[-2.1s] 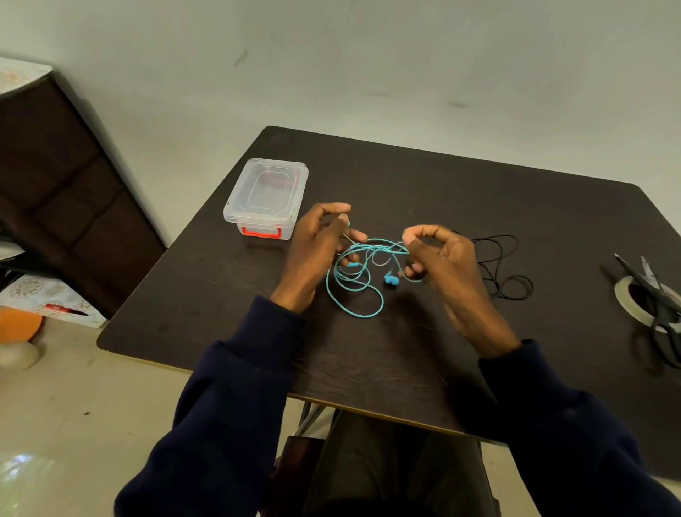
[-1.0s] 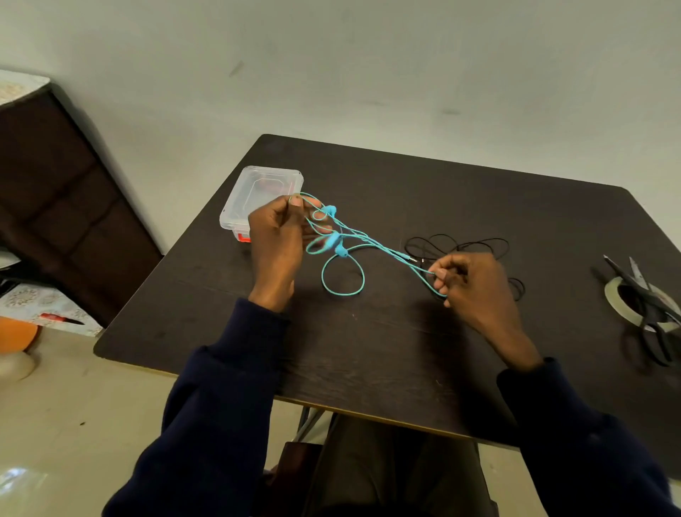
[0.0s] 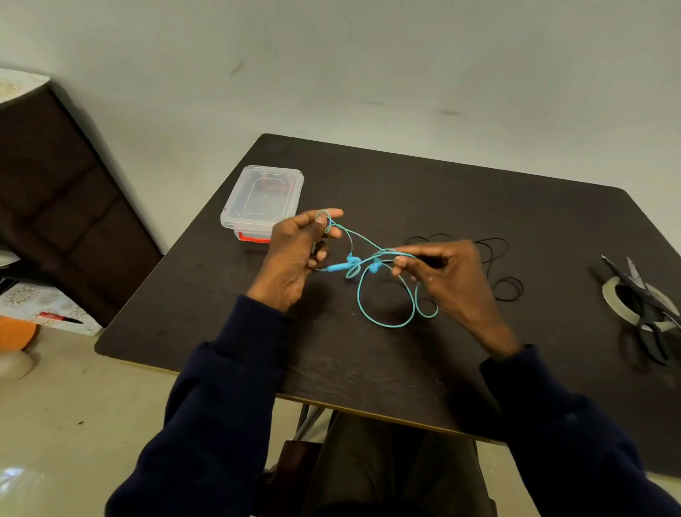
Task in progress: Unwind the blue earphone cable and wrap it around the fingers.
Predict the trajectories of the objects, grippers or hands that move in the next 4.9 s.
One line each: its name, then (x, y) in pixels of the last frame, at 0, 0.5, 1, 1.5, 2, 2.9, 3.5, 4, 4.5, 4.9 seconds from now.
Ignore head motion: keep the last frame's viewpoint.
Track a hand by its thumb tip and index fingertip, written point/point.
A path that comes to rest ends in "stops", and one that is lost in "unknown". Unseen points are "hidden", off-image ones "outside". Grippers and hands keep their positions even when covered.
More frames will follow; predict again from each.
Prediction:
blue wired earphones: (375, 262) (392, 268) (383, 264) (365, 263) (352, 268) (359, 292) (361, 292) (344, 291) (383, 275) (376, 289)
left hand: (327, 217)/(339, 217) (332, 259)/(341, 270) (327, 272)/(350, 228) (351, 212)/(360, 222) (326, 198)/(339, 204) (364, 273)/(369, 260) (371, 231)/(375, 231) (316, 186)/(328, 169) (313, 193)/(335, 192) (333, 209)/(354, 205)
right hand: (398, 256)/(391, 250) (470, 215)/(450, 230) (446, 220)/(422, 236) (454, 213)/(438, 234) (394, 298)/(413, 302) (382, 271)/(383, 267) (385, 225)/(388, 205) (351, 286)/(345, 273) (382, 253)/(383, 239) (382, 275)/(373, 264)

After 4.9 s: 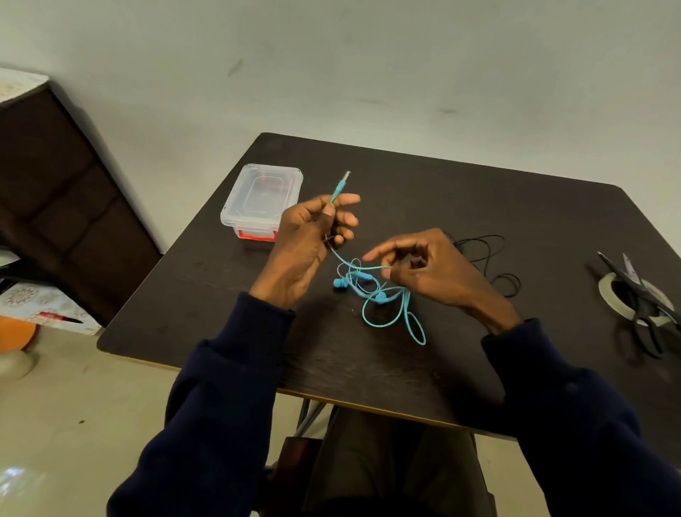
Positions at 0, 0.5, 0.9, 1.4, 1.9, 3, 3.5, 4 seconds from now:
blue wired earphones: (375, 286) (423, 294) (421, 302) (410, 287) (401, 292) (400, 289) (380, 256) (410, 289)
left hand: (332, 206)/(353, 203) (348, 264)/(364, 246) (396, 234)/(402, 241) (316, 233)/(318, 235) (393, 257)/(401, 225) (384, 262)/(388, 251) (309, 248)/(299, 235) (393, 269)/(401, 247)
right hand: (380, 271)/(371, 261) (411, 249)/(416, 261) (404, 246)/(405, 268) (418, 270)/(424, 275) (387, 269)/(387, 266) (390, 256)/(385, 254) (422, 264)/(419, 265) (398, 263)/(394, 262)

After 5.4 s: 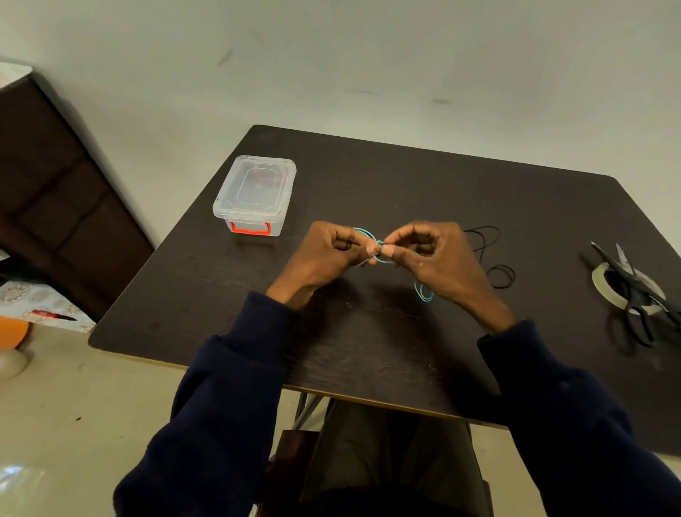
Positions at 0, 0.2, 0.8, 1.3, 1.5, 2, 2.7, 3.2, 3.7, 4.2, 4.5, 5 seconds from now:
blue wired earphones: (380, 252) (378, 251) (383, 254) (380, 260) (382, 265) (385, 266) (386, 269) (384, 269) (385, 271) (383, 267) (378, 258) (383, 255)
left hand: (374, 252)/(374, 249) (373, 252)/(370, 250) (350, 261)/(349, 256) (353, 268)/(362, 261) (370, 272)/(375, 255) (377, 271)/(381, 272) (374, 257)/(375, 268) (382, 260)/(381, 263) (374, 270)/(377, 269) (366, 237)/(367, 242) (366, 231)/(364, 239) (373, 233)/(368, 241)
right hand: (383, 252)/(387, 244) (378, 270)/(382, 250) (423, 230)/(418, 241) (392, 252)/(390, 254) (389, 250)/(387, 251) (397, 242)/(394, 250) (394, 239)/(391, 244) (400, 249)/(398, 243) (412, 226)/(404, 225) (408, 244)/(405, 237) (371, 271)/(385, 247) (392, 251)/(393, 243)

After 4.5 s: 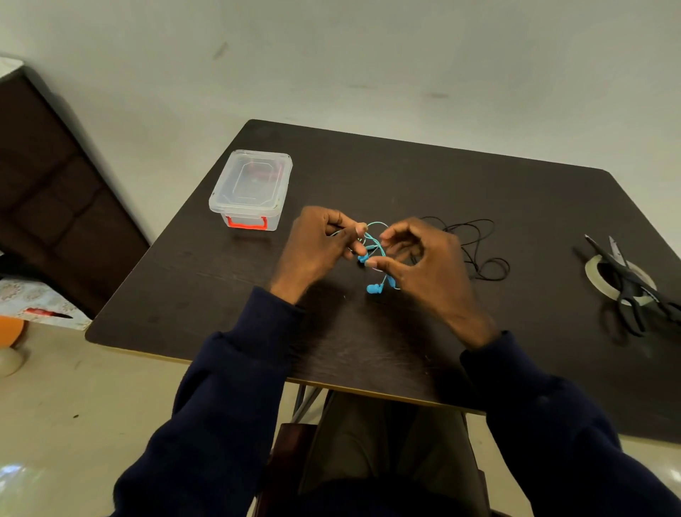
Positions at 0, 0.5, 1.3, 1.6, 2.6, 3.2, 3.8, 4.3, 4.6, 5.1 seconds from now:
blue wired earphones: (376, 252) (380, 249) (387, 239) (383, 243) (373, 259) (370, 254) (392, 261) (379, 257) (378, 260) (377, 263)
left hand: (363, 225)/(362, 233) (370, 226)/(366, 234) (353, 232)/(344, 245) (346, 229)/(337, 242) (345, 226)/(336, 237) (349, 230)/(343, 241) (401, 260)/(397, 242) (377, 237)/(380, 240) stops
right hand: (369, 264)/(382, 240) (389, 244)/(390, 236) (432, 209)/(422, 199) (427, 229)/(420, 208) (415, 262)/(417, 259) (382, 275)/(381, 260) (399, 252)/(401, 236) (415, 240)/(409, 242) (429, 252)/(403, 248) (410, 276)/(401, 266)

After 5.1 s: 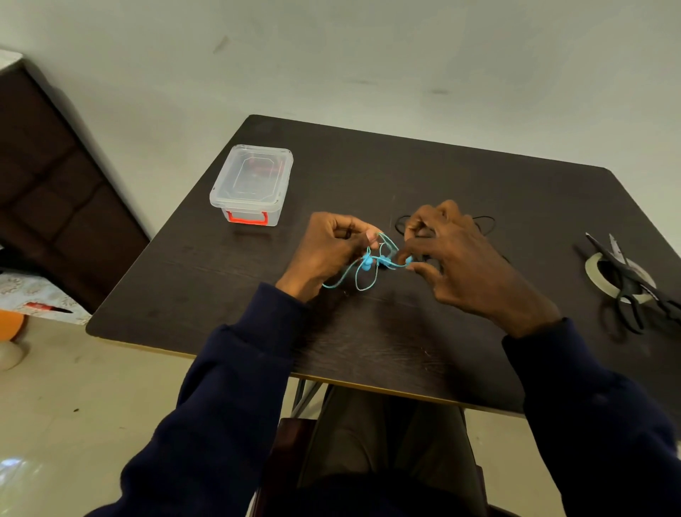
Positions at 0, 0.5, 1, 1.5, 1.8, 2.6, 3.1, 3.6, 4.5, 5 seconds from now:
blue wired earphones: (377, 259) (382, 259) (381, 255) (379, 259) (381, 259) (388, 258) (401, 248) (397, 264) (389, 236) (381, 264)
left hand: (376, 235)/(376, 239) (377, 232)/(379, 233) (379, 233)/(371, 230) (379, 233)/(372, 231) (381, 233)/(373, 231) (381, 234)/(377, 232) (402, 261)/(403, 240) (395, 274)/(389, 258) (342, 202)/(357, 229) (355, 208)/(363, 225)
right hand: (409, 273)/(400, 262) (410, 263)/(416, 252) (389, 277)/(391, 250) (394, 254)/(386, 244) (392, 264)/(389, 246) (389, 265)/(396, 247) (439, 218)/(423, 224) (447, 229)/(446, 244) (467, 254)/(467, 277) (453, 287)/(458, 295)

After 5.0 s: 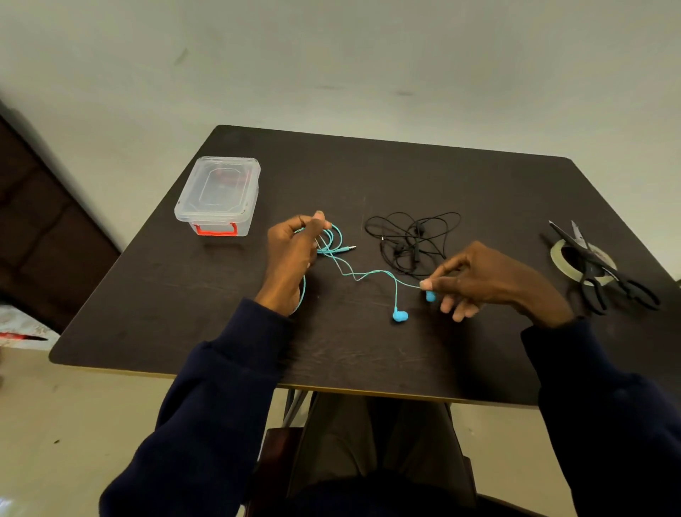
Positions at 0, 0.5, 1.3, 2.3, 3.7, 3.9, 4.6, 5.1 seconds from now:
blue wired earphones: (351, 267) (367, 269) (365, 240) (350, 276) (344, 272) (359, 279) (364, 278) (356, 272)
left hand: (321, 212)/(331, 229) (349, 227)/(360, 227) (322, 213)/(328, 208) (328, 280)/(359, 262) (324, 228)/(326, 245) (349, 232)/(357, 250) (298, 201)/(313, 210) (332, 222)/(353, 214)
right hand: (423, 283)/(429, 291) (357, 251)/(355, 237) (411, 263)/(408, 271) (400, 276)/(395, 276) (361, 239)/(358, 237) (352, 258)/(353, 242) (361, 253)/(358, 248) (355, 215)/(354, 204)

